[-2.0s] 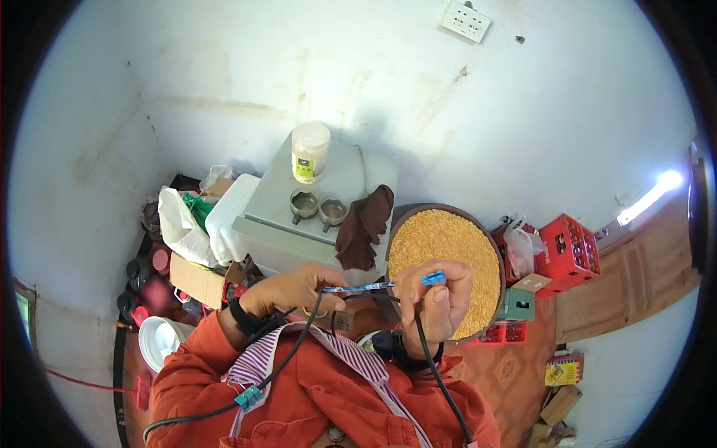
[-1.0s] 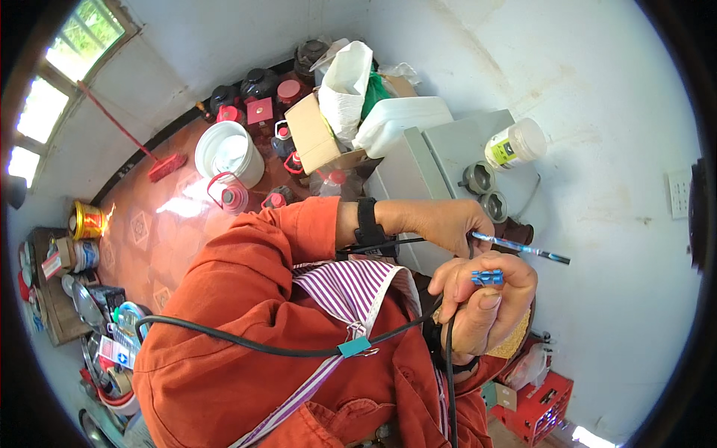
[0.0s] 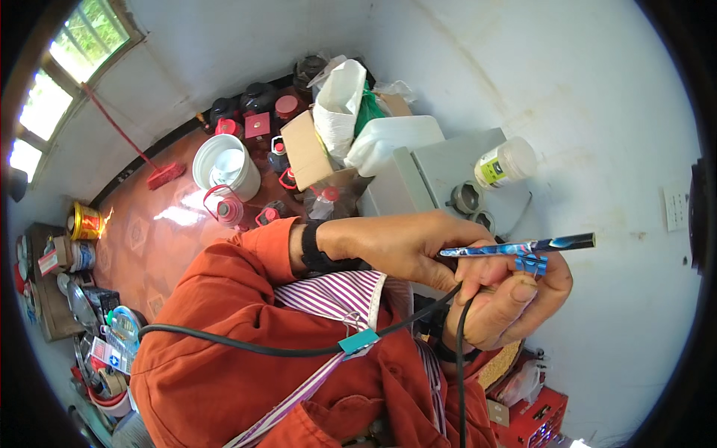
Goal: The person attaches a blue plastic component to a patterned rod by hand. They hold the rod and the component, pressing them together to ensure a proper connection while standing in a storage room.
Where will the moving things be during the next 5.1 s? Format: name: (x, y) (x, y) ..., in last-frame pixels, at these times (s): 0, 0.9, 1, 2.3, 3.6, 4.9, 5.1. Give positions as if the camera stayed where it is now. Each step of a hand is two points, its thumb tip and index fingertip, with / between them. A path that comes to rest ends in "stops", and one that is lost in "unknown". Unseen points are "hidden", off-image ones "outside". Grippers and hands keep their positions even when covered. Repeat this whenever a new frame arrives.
patterned pencil-like rod: (516, 248) (461, 173) (459, 173) (410, 193) (435, 128) (440, 148) (436, 142)
small blue binder clip: (531, 264) (536, 258) (536, 258) (432, 175) (440, 165) stops
teal binder clip: (358, 342) (358, 342) (358, 342) (358, 342) (358, 342) (333, 232) (475, 273)
left hand: (459, 298)/(496, 256) (442, 270)/(454, 281) (442, 272)/(453, 282) (394, 253)/(400, 256) (400, 182)/(410, 192) (420, 195)/(418, 206) (409, 205)/(415, 211)
right hand: (535, 293)/(519, 239) (536, 275)/(524, 255) (535, 276)/(524, 255) (436, 180)/(440, 177) (416, 179)/(417, 152) (362, 202)/(381, 158) (483, 242)/(489, 205)

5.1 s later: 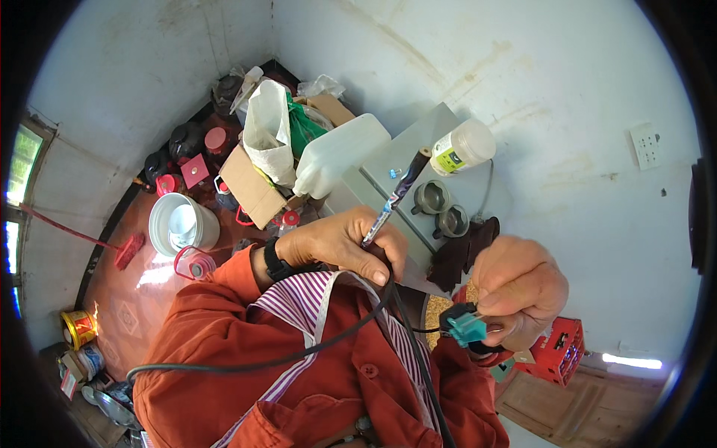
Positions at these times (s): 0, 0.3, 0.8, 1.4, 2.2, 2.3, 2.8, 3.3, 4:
patterned pencil-like rod: (395, 198) (430, 223) (450, 329) (453, 272) (472, 308) (473, 315) (468, 316) (464, 311) (424, 322)
teal binder clip: (466, 328) (440, 360) (420, 374) (444, 346) (433, 349) (432, 351) (410, 358) (426, 353) (426, 351)
left hand: (388, 286)/(394, 281) (405, 302)/(408, 286) (420, 345)/(435, 334) (441, 361)/(438, 349) (440, 376)/(433, 362) (435, 375)/(435, 366) (424, 373)/(428, 365) (427, 375)/(435, 366) (421, 376)/(436, 370)
right hand: (472, 353)/(475, 313) (473, 365)/(447, 345) (458, 395)/(442, 368) (468, 378)/(485, 367) (450, 389)/(471, 392) (444, 391)/(467, 395) (435, 396)/(441, 401) (437, 392)/(453, 392) (439, 390)/(457, 393)

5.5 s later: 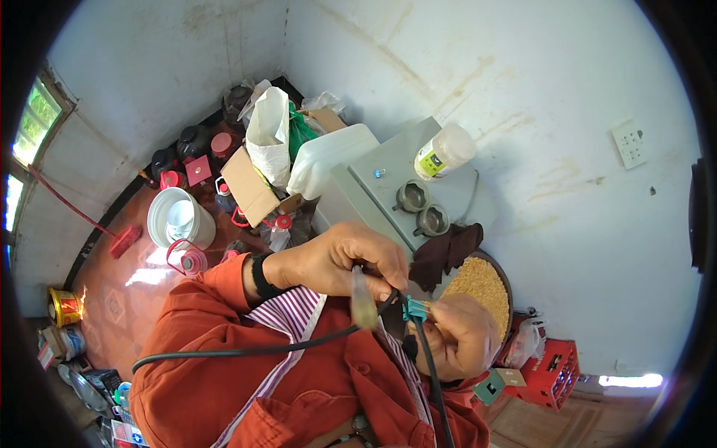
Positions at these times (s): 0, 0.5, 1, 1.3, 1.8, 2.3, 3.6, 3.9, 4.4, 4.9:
patterned pencil-like rod: (361, 297) (345, 314) (376, 296) (370, 329) (380, 380) (407, 354) (385, 321) (387, 332) (207, 128) (197, 134)
teal binder clip: (414, 310) (408, 317) (399, 328) (398, 329) (385, 321) (372, 334) (383, 332) (369, 334) (349, 369) (349, 369)
left hand: (387, 300)/(398, 291) (390, 306)/(399, 293) (390, 317)/(400, 305) (390, 320)/(400, 311) (373, 327)/(389, 321) (381, 343)/(382, 335) (364, 365)/(388, 329) (352, 374)/(393, 329) (220, 144)/(232, 157) (211, 136)/(225, 143)
right hand: (416, 322)/(440, 305) (423, 320)/(423, 304) (414, 329)/(428, 320) (397, 338)/(415, 330) (404, 348)/(407, 340) (401, 360)/(399, 349) (395, 357)/(408, 343) (375, 365)/(389, 352) (488, 301)/(486, 290) (499, 301)/(489, 296)

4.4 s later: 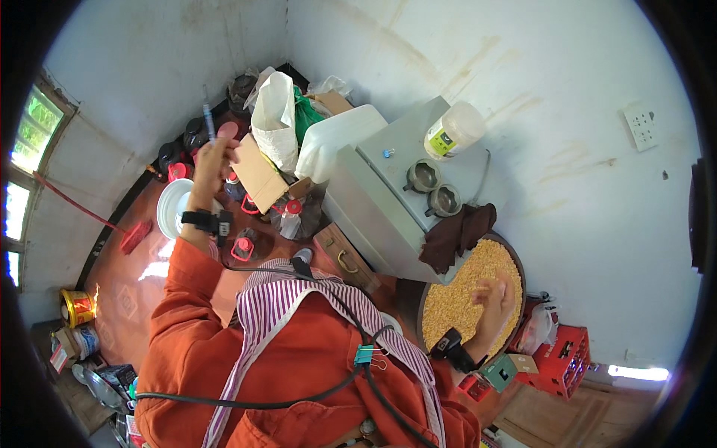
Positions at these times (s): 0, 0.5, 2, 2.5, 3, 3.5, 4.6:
patterned pencil-like rod: (208, 118) (200, 125) (275, 116) (317, 92) (310, 111) (347, 131) (360, 48)
small blue binder clip: (388, 153) (388, 153) hidden (361, 140) hidden hidden hidden
left hand: (223, 132)/(236, 144) (214, 126)/(229, 132) (279, 145)/(285, 149) (352, 151)/(354, 132) (365, 190)/(371, 180) (384, 204)/(391, 209) (359, 77)/(358, 92)
right hand: (501, 282)/(498, 271) (512, 282)/(502, 277) (390, 153)/(390, 153) (375, 138)/(383, 126) (377, 194)/(399, 173) (407, 218)/(416, 196) unknown

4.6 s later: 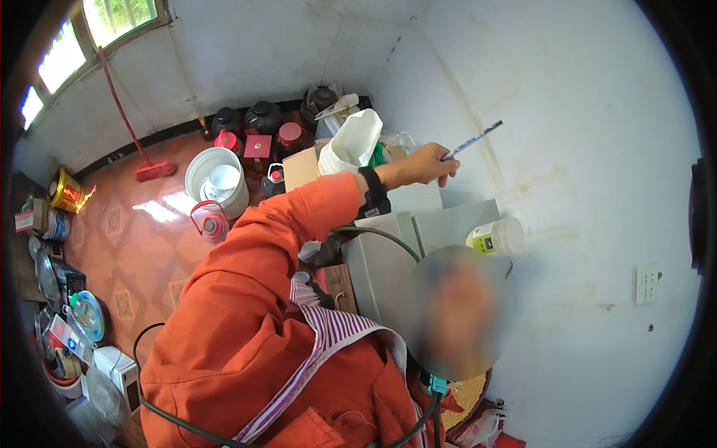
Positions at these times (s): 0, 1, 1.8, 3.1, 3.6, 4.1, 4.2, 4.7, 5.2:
patterned pencil-like rod: (472, 141) (335, 145) (342, 322) (381, 341) (345, 405) outside outside outside outside
small blue binder clip: hidden (474, 351) (500, 387) outside outside outside outside hidden hidden
teal binder clip: (438, 385) (438, 385) (438, 385) (438, 385) (438, 385) (438, 385) (438, 385) outside hidden
left hand: (458, 165)/(450, 177) (329, 179)/(327, 185) (350, 349)/(361, 345) (355, 376)/(361, 375) (321, 415)/(324, 418) outside outside outside outside

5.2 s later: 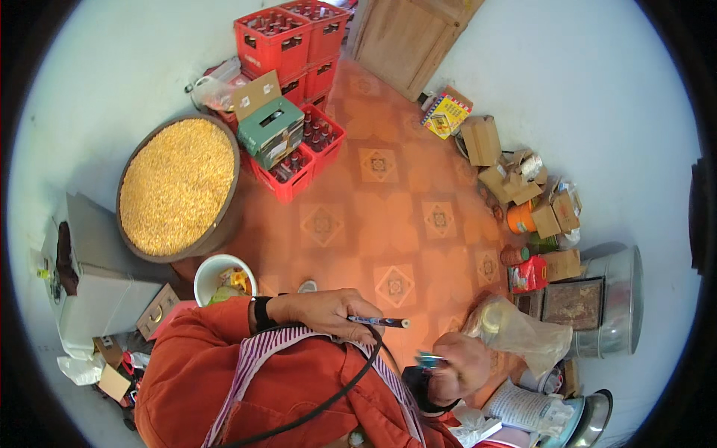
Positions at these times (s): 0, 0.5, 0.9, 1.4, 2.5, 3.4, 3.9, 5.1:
patterned pencil-like rod: (378, 321) (440, 182) (461, 119) (438, 50) outside outside outside outside
small blue binder clip: hidden hidden hidden (476, 45) outside outside outside hidden
teal binder clip: (428, 360) (516, 177) (506, 100) (480, 43) outside outside outside outside
left hand: (372, 345)/(374, 342) (452, 197)/(456, 200) (474, 129)/(476, 133) (444, 54)/(446, 58) outside outside outside outside
right hand: (418, 363)/(430, 351) (525, 180)/(516, 173) (513, 104)/(504, 99) (479, 45)/(474, 41) outside outside outside outside

